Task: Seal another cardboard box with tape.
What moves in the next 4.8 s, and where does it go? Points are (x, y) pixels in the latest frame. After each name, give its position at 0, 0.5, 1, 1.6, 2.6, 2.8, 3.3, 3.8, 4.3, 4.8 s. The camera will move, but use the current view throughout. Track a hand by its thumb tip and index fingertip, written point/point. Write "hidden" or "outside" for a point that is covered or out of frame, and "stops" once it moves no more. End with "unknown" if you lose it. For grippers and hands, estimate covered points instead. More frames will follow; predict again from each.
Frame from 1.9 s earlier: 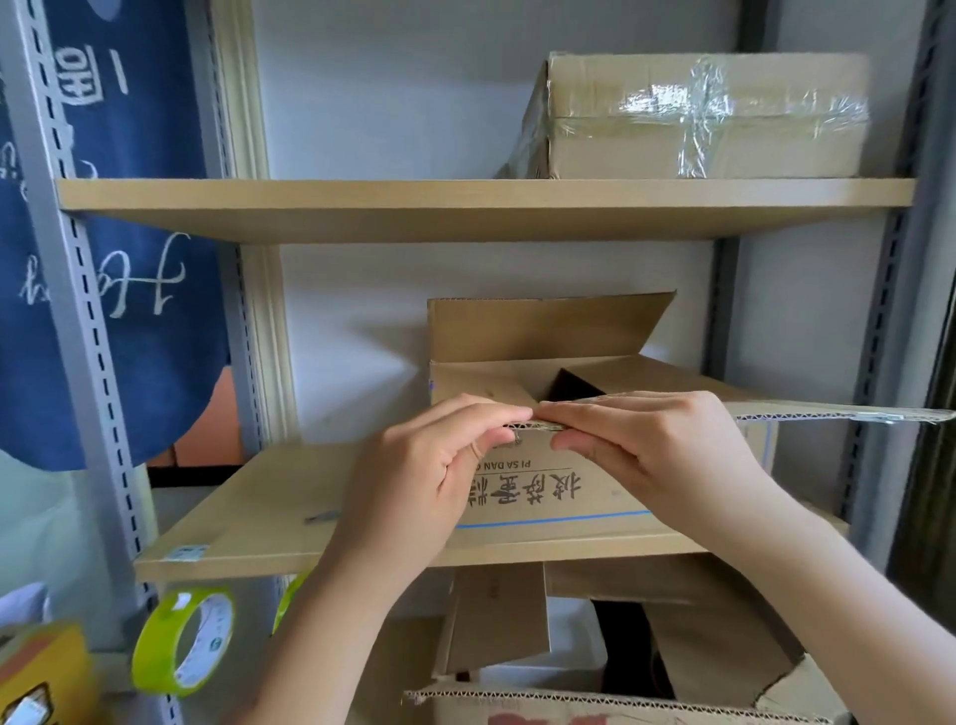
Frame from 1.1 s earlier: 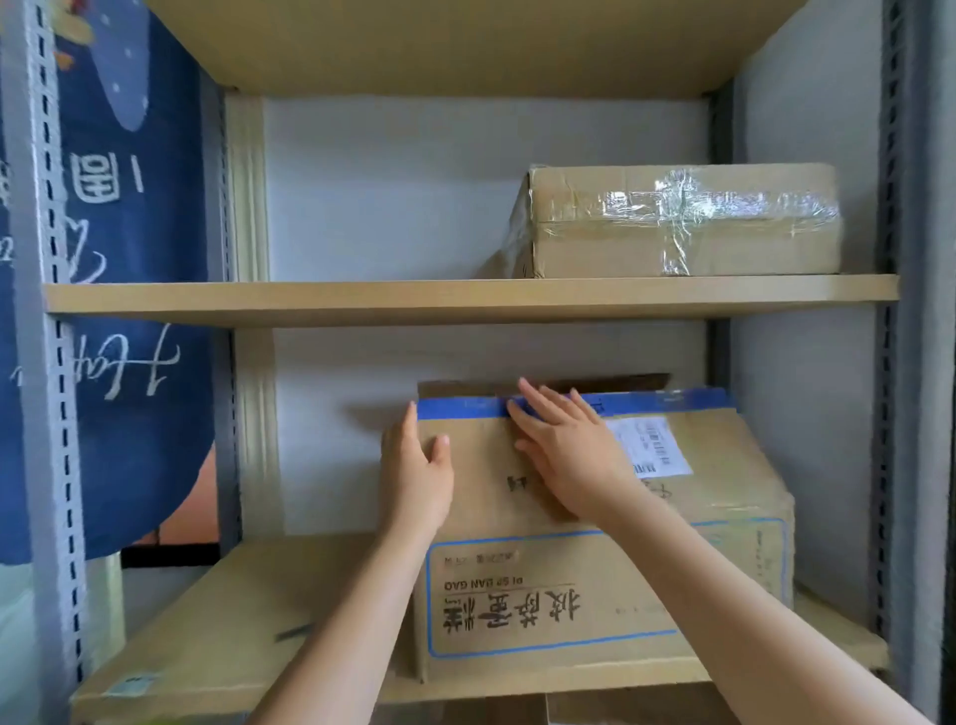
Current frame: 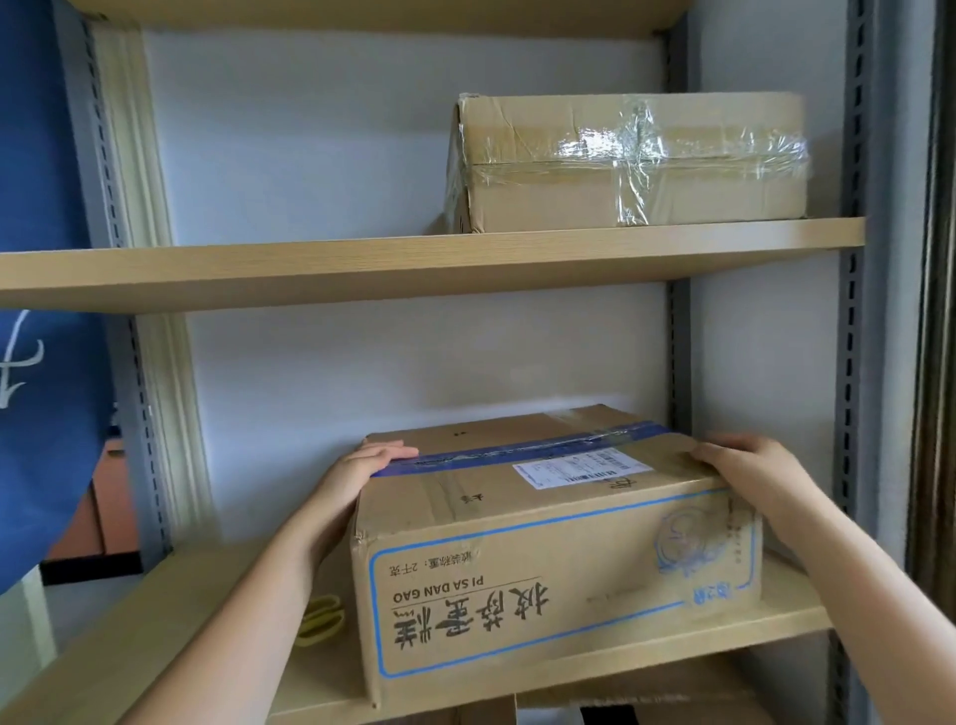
cardboard box with blue tape stripe: (556, 546) (554, 565) (573, 553) outside outside outside outside stops
left hand: (387, 453)/(417, 451) (402, 459)/(393, 489) (384, 460)/(392, 483) outside outside outside outside outside (190, 714)/outside outside
right hand: (689, 450)/(695, 439) (660, 447)/(684, 480) (749, 464)/(744, 476) outside outside outside outside outside (208, 694)/outside outside

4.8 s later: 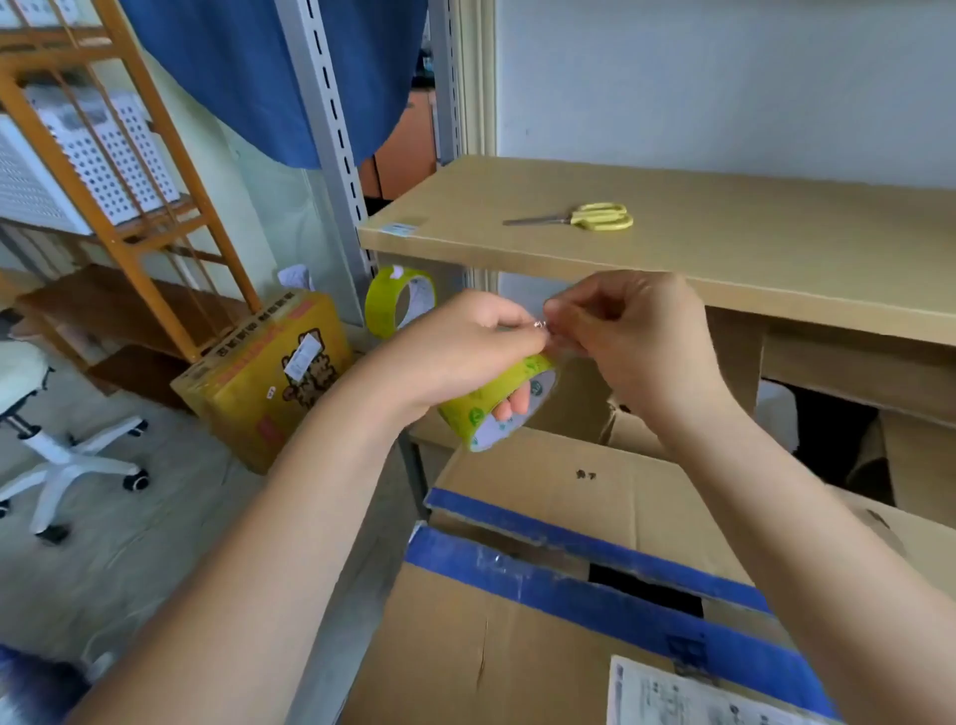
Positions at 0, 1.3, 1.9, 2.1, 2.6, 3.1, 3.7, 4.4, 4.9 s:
yellow tape roll with green pattern: (500, 401) (354, 561) (607, 556) (649, 555) (624, 563) (594, 578) (507, 560) (375, 521) (324, 520)
left hand: (541, 331)/(548, 358) (408, 521)/(344, 543) (630, 544)/(556, 526) (681, 546)/(599, 513) (650, 558)/(568, 526) (613, 551)/(540, 537) (568, 552)/(507, 528) (432, 526)/(365, 490) (389, 501)/(329, 500)
right hand: (551, 307)/(546, 316) (576, 517)/(568, 546) outside outside outside (762, 596)/(776, 522) (619, 566)/(627, 488) (528, 567)/(521, 490) (438, 638)/(416, 541)

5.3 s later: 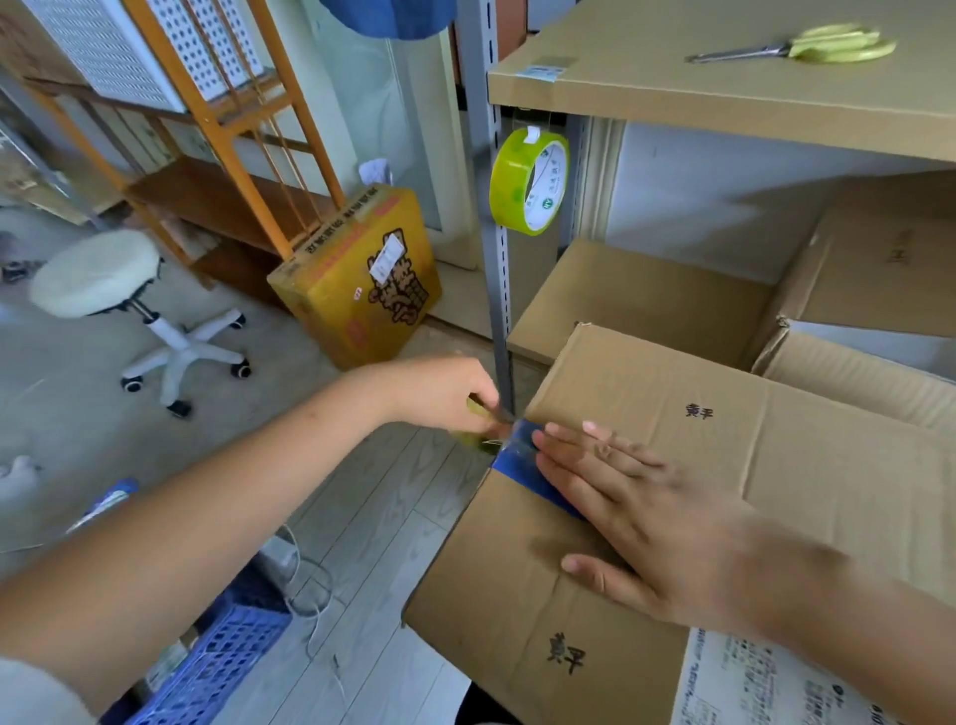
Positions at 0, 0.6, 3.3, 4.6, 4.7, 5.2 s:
yellow tape roll with green pattern: (481, 425) (526, 451) (555, 254) (574, 708) outside outside
yellow-handled scissors: (807, 48) (807, 48) outside outside stops
left hand: (506, 425)/(460, 422) (611, 314)/(607, 327) (572, 211)/(593, 235) (603, 497)/(623, 478) (682, 524)/(681, 473) (665, 665)/(671, 690)
right hand: (562, 544)/(544, 449) (632, 365)/(613, 342) (943, 11)/outside (609, 400)/(606, 408) (679, 413)/(675, 432) (693, 423)/(696, 445)

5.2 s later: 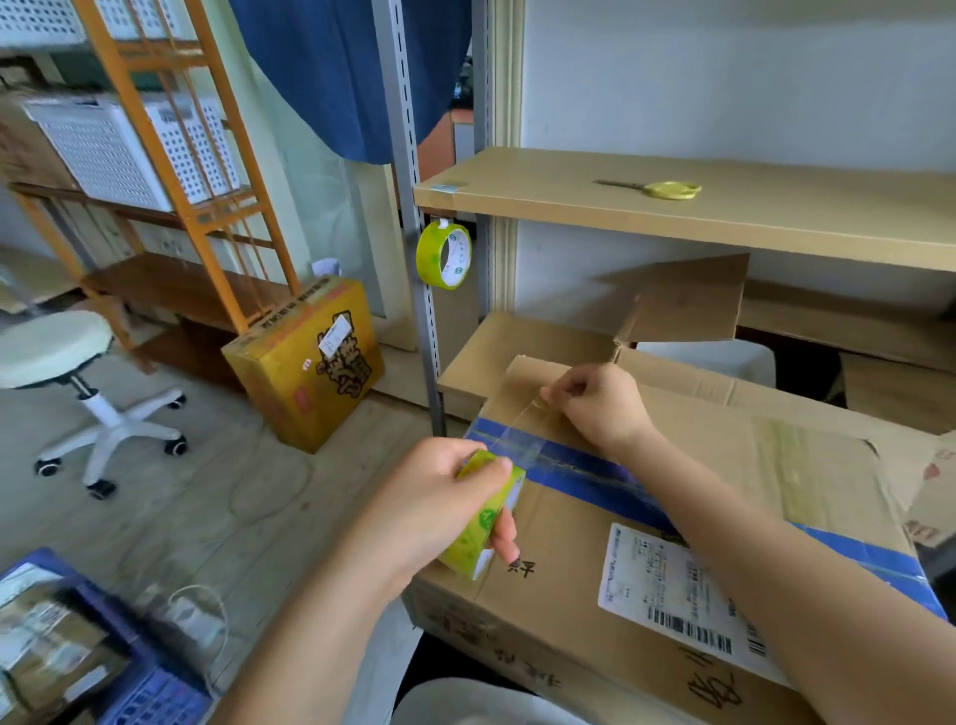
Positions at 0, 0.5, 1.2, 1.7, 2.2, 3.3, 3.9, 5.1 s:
yellow tape roll with green pattern: (482, 516) (534, 420) (542, 410) (524, 447) (502, 483) (506, 555) (456, 623) (464, 552)
left hand: (505, 463)/(513, 484) (547, 376)/(556, 397) (556, 361)/(552, 363) (534, 399)/(539, 400) (517, 424)/(524, 438) (516, 489)/(522, 510) (478, 551)/(480, 561) (490, 450)/(462, 436)
right hand: (548, 387)/(552, 402) (567, 342)/(568, 348) (535, 330)/(561, 371) (548, 380)/(561, 405) (526, 408)/(542, 397) (513, 427)/(528, 399) (513, 423)/(534, 397) (483, 442)/(516, 456)

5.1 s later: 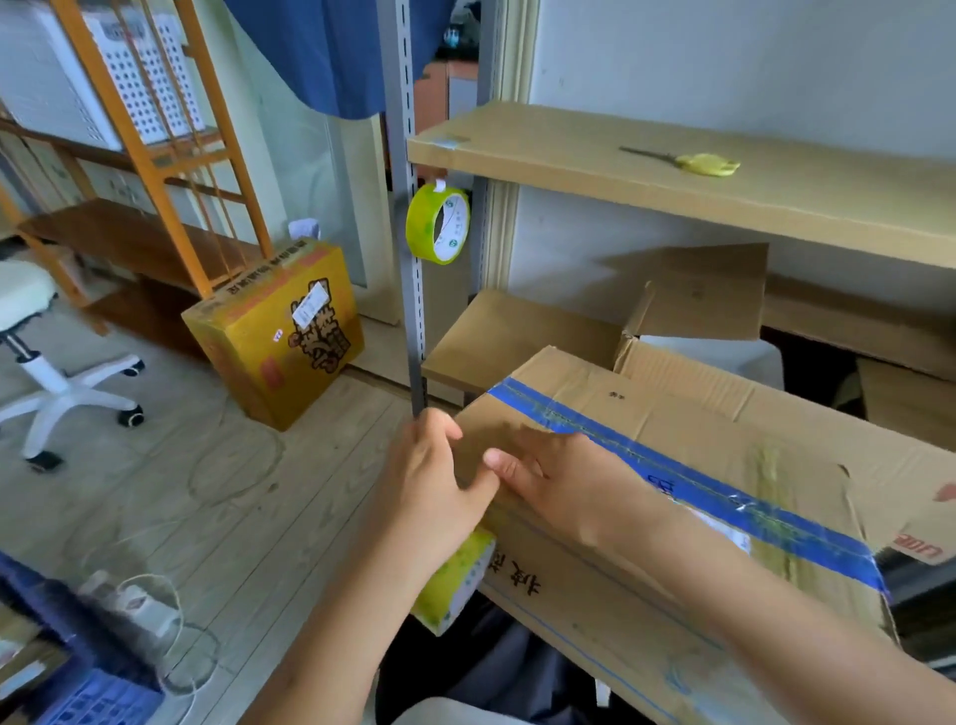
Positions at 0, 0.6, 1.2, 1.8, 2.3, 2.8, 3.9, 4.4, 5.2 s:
yellow tape roll with green pattern: (454, 580) (458, 605) (463, 631) (472, 639) (452, 662) (447, 605) (633, 275) (605, 257) (599, 240)
yellow-handled scissors: (690, 161) (696, 158) (448, 422) (572, 642) (551, 633) (523, 464) (792, 184) stops
left hand: (488, 459)/(456, 441) (509, 300)/(520, 290) (490, 562)/(485, 563) (500, 575)/(508, 595) (484, 592)/(492, 614) (467, 540)/(478, 551) (636, 217)/(675, 209) (629, 186)/(630, 201) (569, 385)/(570, 398)
right hand: (483, 452)/(517, 465) (699, 160)/(721, 171) (438, 449)/(440, 461) (537, 658)/(640, 686) (533, 605)/(603, 649) (518, 492)/(527, 456) (800, 133)/(813, 133) (653, 169)/(637, 168) (561, 365)/(554, 381)

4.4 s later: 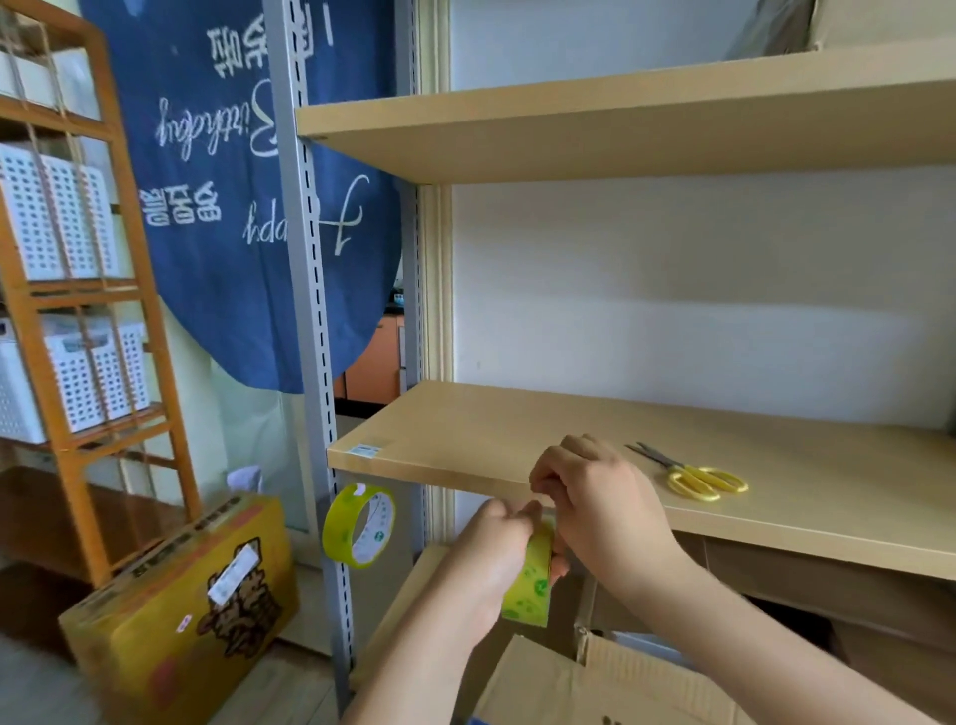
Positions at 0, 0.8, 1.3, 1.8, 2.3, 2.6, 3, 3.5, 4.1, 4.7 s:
cardboard box with blue tape stripe: (597, 691) (597, 691) (597, 691) (597, 691) (597, 691) outside outside outside outside outside
yellow tape roll with green pattern: (529, 573) (523, 544) (523, 544) (523, 544) (523, 544) (523, 544) (523, 544) (523, 544) (523, 544) (510, 539)
left hand: (537, 501)/(542, 515) outside outside outside/(448, 722) outside outside outside outside (513, 491)/(494, 504) (531, 461)/(531, 486)
right hand: (556, 489)/(540, 492) outside outside outside outside outside outside outside (606, 473)/(603, 470) (530, 444)/(511, 489)

